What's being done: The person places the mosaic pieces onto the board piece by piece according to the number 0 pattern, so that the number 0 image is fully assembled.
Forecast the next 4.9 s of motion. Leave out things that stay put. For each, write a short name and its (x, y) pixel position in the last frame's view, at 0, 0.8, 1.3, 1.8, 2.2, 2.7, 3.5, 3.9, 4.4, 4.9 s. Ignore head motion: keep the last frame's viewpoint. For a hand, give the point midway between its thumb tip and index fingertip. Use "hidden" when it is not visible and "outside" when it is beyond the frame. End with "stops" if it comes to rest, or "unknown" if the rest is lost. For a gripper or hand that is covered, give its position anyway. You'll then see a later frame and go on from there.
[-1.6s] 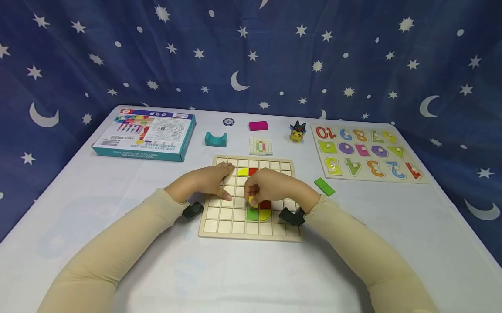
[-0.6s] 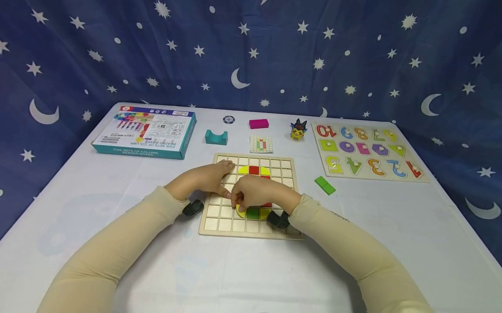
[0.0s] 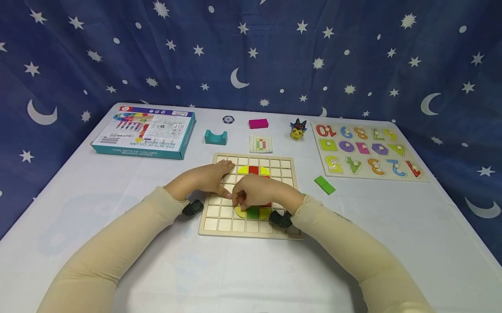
green square mosaic piece: hidden (306, 201) (305, 201) (311, 201) (310, 198) (283, 187) (243, 177) stops
right hand: (238, 209) (292, 196) (302, 202) (308, 204) (309, 195) (279, 182) (242, 174) (241, 176) (264, 172) (306, 178)

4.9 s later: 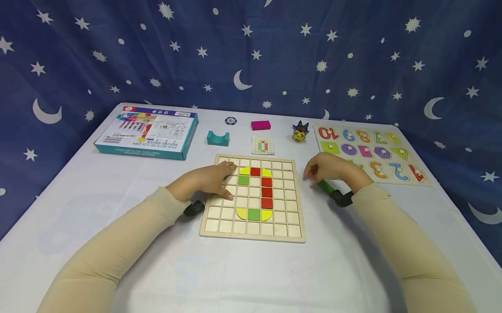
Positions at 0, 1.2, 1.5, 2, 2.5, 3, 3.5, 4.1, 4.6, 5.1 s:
green square mosaic piece: (323, 183) (315, 185) (303, 180) (264, 182) (245, 185) (243, 191) stops
right hand: (308, 180) (314, 183) (302, 178) (262, 179) (243, 183) (239, 189) (257, 184) (302, 187) (325, 194) (325, 198)

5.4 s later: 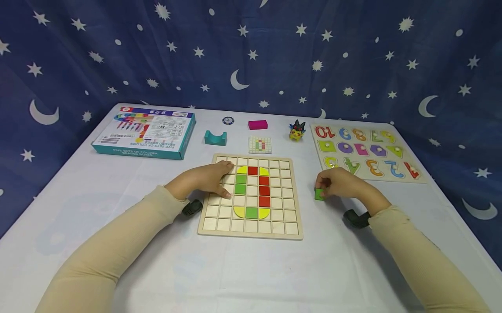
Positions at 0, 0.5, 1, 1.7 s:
green square mosaic piece: (319, 194) (306, 188) (266, 188) (240, 199)
right hand: (319, 193) (305, 184) (266, 184) (238, 195)

